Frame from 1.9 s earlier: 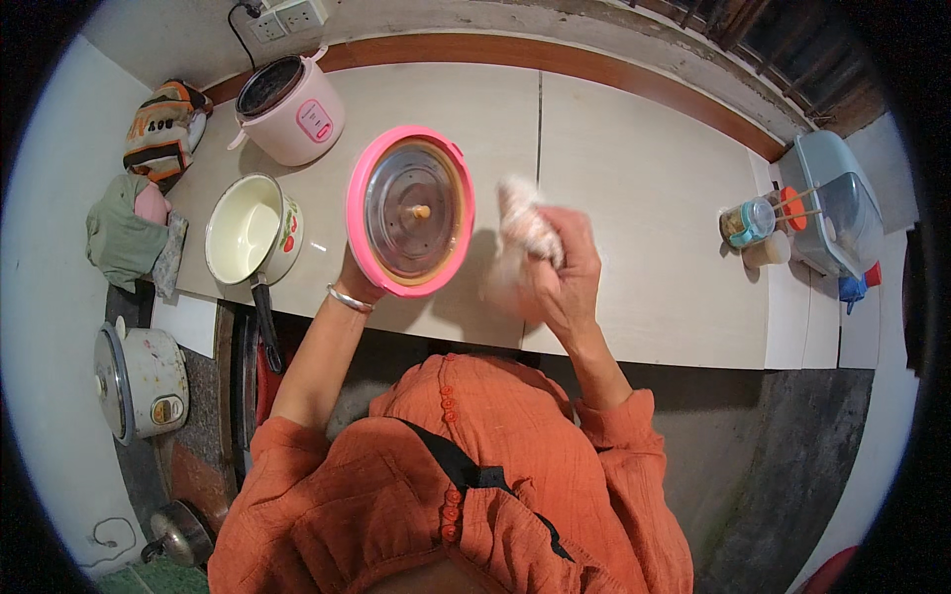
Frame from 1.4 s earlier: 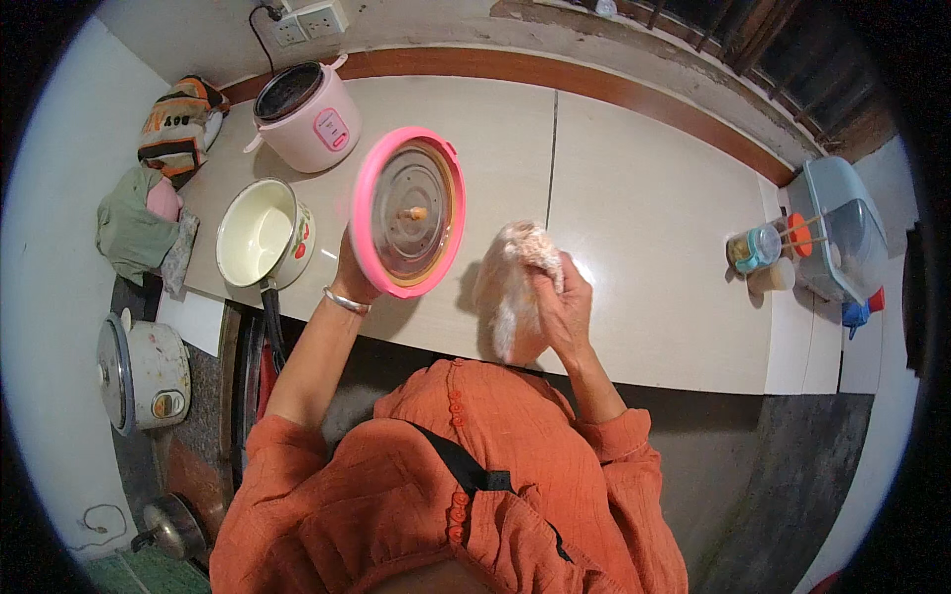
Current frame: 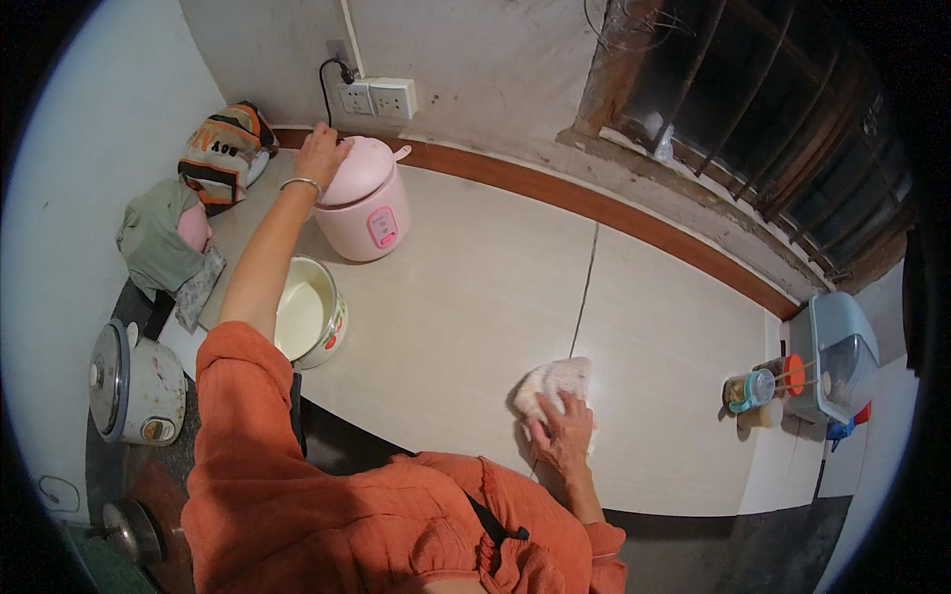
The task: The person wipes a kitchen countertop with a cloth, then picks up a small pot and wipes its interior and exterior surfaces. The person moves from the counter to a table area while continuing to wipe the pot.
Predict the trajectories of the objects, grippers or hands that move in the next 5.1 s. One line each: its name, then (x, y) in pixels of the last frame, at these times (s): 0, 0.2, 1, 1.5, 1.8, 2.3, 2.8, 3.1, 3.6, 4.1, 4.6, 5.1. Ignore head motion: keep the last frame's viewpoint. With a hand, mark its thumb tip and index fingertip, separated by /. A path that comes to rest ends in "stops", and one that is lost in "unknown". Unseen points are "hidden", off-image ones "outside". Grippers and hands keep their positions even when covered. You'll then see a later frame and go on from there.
white and peach cleaning cloth: (553, 389) (537, 382) (667, 394) (604, 371) (700, 322) (537, 277) (629, 374) (638, 305) (629, 302) (515, 250) (632, 370) (544, 407)
left hand: (347, 143)/(332, 138) (353, 140)/(337, 124) (516, 324)/(508, 290) (517, 323)/(508, 292) (514, 323)/(506, 293) (495, 313)/(501, 286) (487, 315)/(500, 290) (487, 312)/(500, 288) (492, 315)/(503, 290) (491, 316)/(498, 284) (481, 314)/(498, 286) (477, 310)/(496, 289)
right hand: (536, 422)/(543, 399) (530, 415)/(531, 392) (658, 405)/(669, 381) (616, 405)/(608, 380) (694, 323)/(707, 308) (549, 308)/(533, 288) (640, 407)/(633, 383) (634, 325)/(636, 302) (634, 316)/(636, 296) (526, 279)/(515, 257) (634, 399)/(634, 373) (545, 448)/(538, 421)

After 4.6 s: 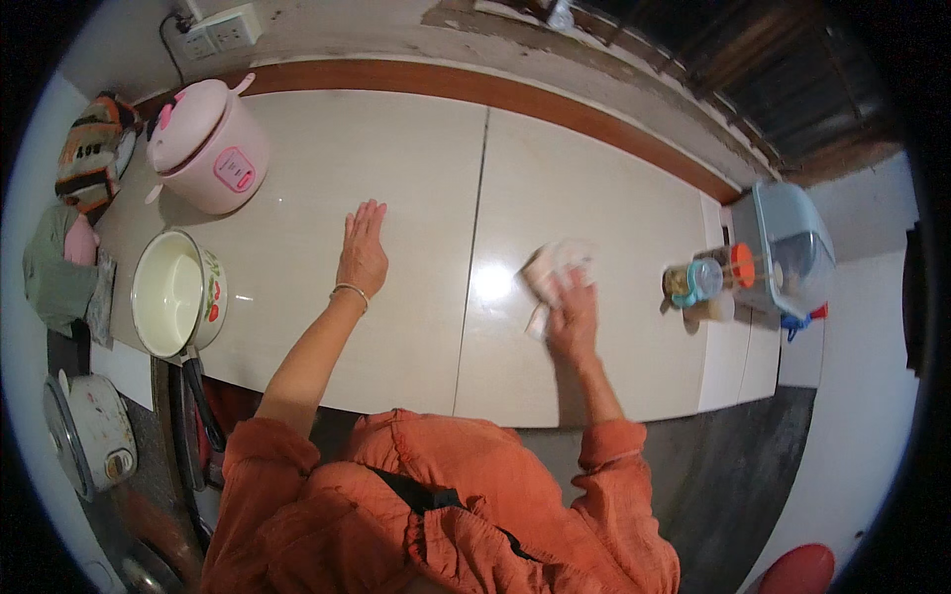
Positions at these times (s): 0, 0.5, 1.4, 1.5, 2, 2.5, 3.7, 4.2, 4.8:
white and peach cleaning cloth: (553, 276) (455, 334) (522, 352) (592, 368) (541, 339) (620, 295) (355, 361) (338, 258) (565, 294)
left hand: (367, 241)/(380, 206) (363, 236)/(380, 208) (363, 231)/(378, 206) (360, 232)/(375, 206) (362, 229)/(377, 205) (368, 230)/(381, 205) (300, 371)/(282, 344) (182, 389)/(205, 372) (216, 370)/(222, 368)
right hand: (560, 308)/(556, 280) (467, 379)/(451, 352) (528, 392)/(523, 370) (601, 388)/(605, 361) (532, 376)/(528, 354) (604, 306)/(613, 284) (395, 389)/(366, 379) (363, 294)/(340, 273) (560, 322)/(560, 292)

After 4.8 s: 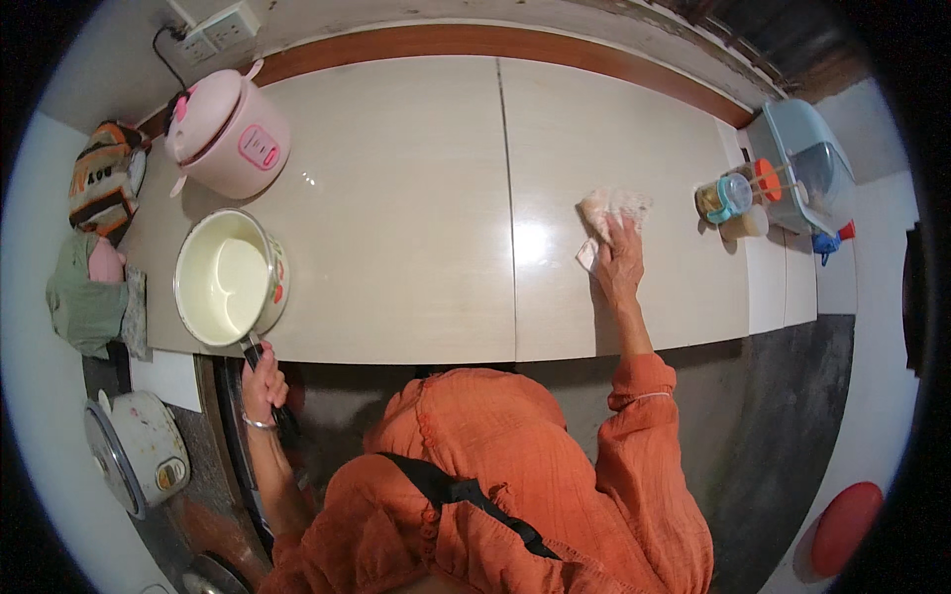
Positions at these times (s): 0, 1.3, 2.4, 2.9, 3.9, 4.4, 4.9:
white and peach cleaning cloth: (606, 220) (655, 282) (745, 304) (770, 286) (644, 477) (563, 553) outside
cream enamel saucepan with black handle: (230, 279) (581, 263) (633, 328) (713, 344) (686, 436) (620, 545) outside
left hand: (265, 350)/(271, 347) (541, 369)/(525, 331) (595, 412)/(586, 388) (694, 414)/(685, 392) (656, 459)/(660, 444) (601, 546)/(608, 539) outside
right hand: (605, 248)/(600, 218) (651, 307)/(653, 285) (731, 307)/(736, 293) (761, 300)/(765, 284) (652, 490)/(649, 482) (570, 560)/(572, 555) outside

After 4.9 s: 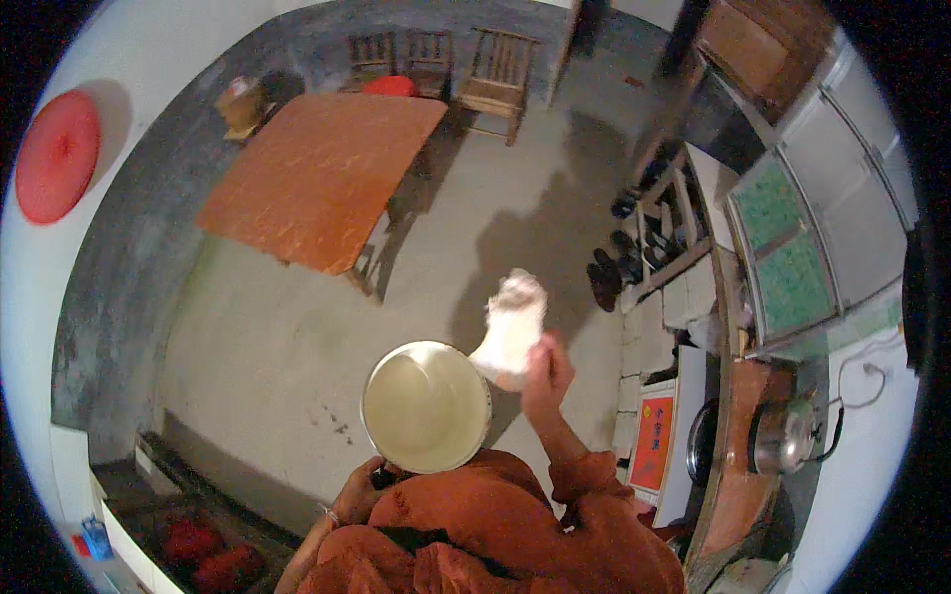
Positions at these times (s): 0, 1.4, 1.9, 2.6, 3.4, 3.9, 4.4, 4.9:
white and peach cleaning cloth: (511, 327) (551, 184) (533, 129) (492, 95) (452, 66) (442, 70) (473, 85) (455, 105)
cream enamel saucepan with black handle: (425, 407) (559, 168) (536, 121) (498, 82) (442, 53) (437, 58) (481, 74) (468, 104)
left hand: (404, 489)/(401, 468) (539, 179)/(536, 179) (533, 132)/(528, 136) (492, 72)/(493, 76) (428, 42)/(436, 46) (457, 39)/(460, 44) (511, 55)/(502, 55) (499, 110)/(491, 104)
right hand: (525, 353)/(523, 341) (547, 188)/(543, 197) (528, 127)/(525, 138) (510, 97)/(506, 101) (473, 67)/(462, 68) (463, 61)/(461, 63) (464, 70)/(473, 70) (458, 88)/(460, 93)

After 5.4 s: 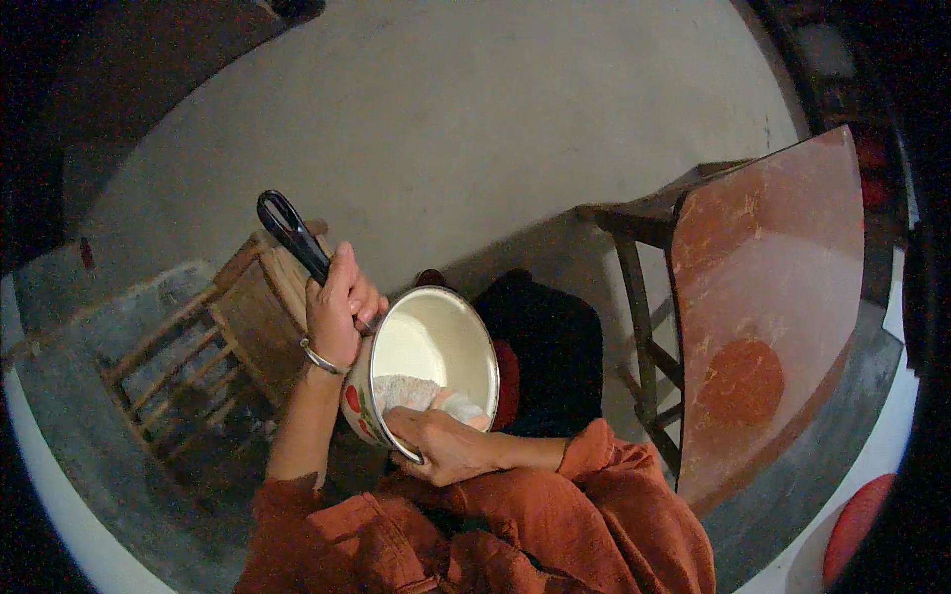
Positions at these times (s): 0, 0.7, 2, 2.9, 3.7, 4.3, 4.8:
white and peach cleaning cloth: (425, 401) (373, 455) (409, 470) (393, 403) (402, 379) (379, 408) (382, 349)
cream enamel saucepan with black handle: (422, 371) (349, 473) (330, 454) (356, 404) (366, 415) (348, 405) (344, 365)
left hand: (343, 247)/(348, 295) (202, 402)/(244, 432) (317, 440)/(293, 341) (350, 356)/(355, 306) (335, 383)/(347, 326) (320, 375)/(326, 335) (304, 340)/(309, 301)
right hand: (405, 459)/(390, 437) (372, 502)/(356, 485) (365, 489)/(357, 478) (401, 441)/(381, 436) (421, 423)/(398, 420) (398, 444)/(384, 439) (423, 387)/(403, 390)

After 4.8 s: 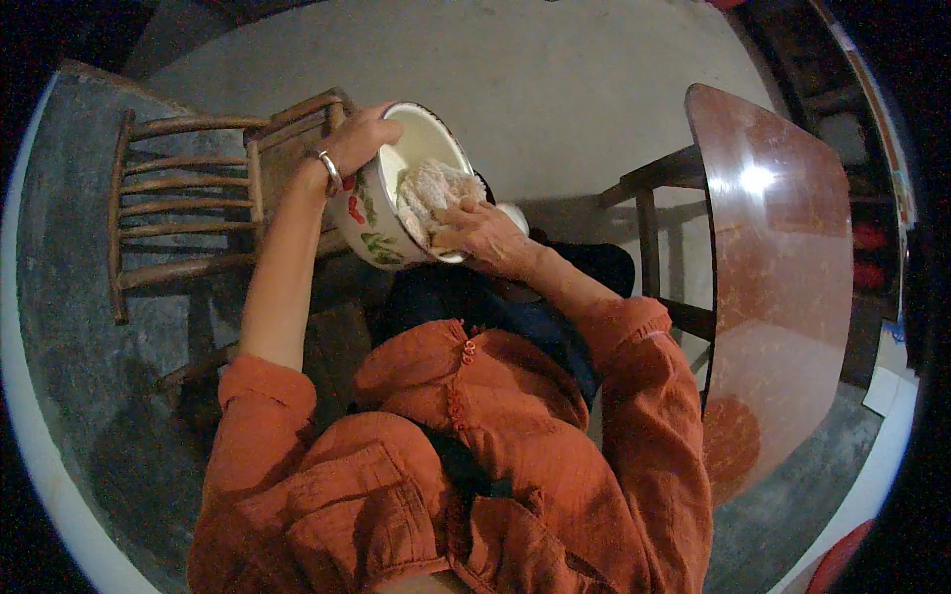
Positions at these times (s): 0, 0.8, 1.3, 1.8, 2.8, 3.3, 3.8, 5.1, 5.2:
white and peach cleaning cloth: (438, 198) (447, 317) (439, 247) (424, 242) (405, 265) (412, 270) (434, 269) (458, 235) (467, 232)
cream enamel saucepan with black handle: (404, 189) (394, 207) (403, 212) (397, 208) (397, 225) (400, 235) (415, 272) (419, 256) (421, 255)
left hand: (398, 132)/(405, 125) (414, 132)/(426, 127) (421, 129)/(407, 146) (418, 115)/(430, 117) (366, 112)/(370, 141) (374, 77)/(372, 111) (380, 109)/(371, 143) (418, 100)/(403, 148) (418, 100)/(403, 148)
right hand: (457, 253)/(440, 244) (373, 244)/(391, 250) (422, 304)/(410, 273) (414, 296)/(405, 280) (396, 311)/(386, 287) (408, 339)/(389, 318) (431, 313)/(424, 300) (399, 248)/(385, 222) (404, 243)/(390, 218)

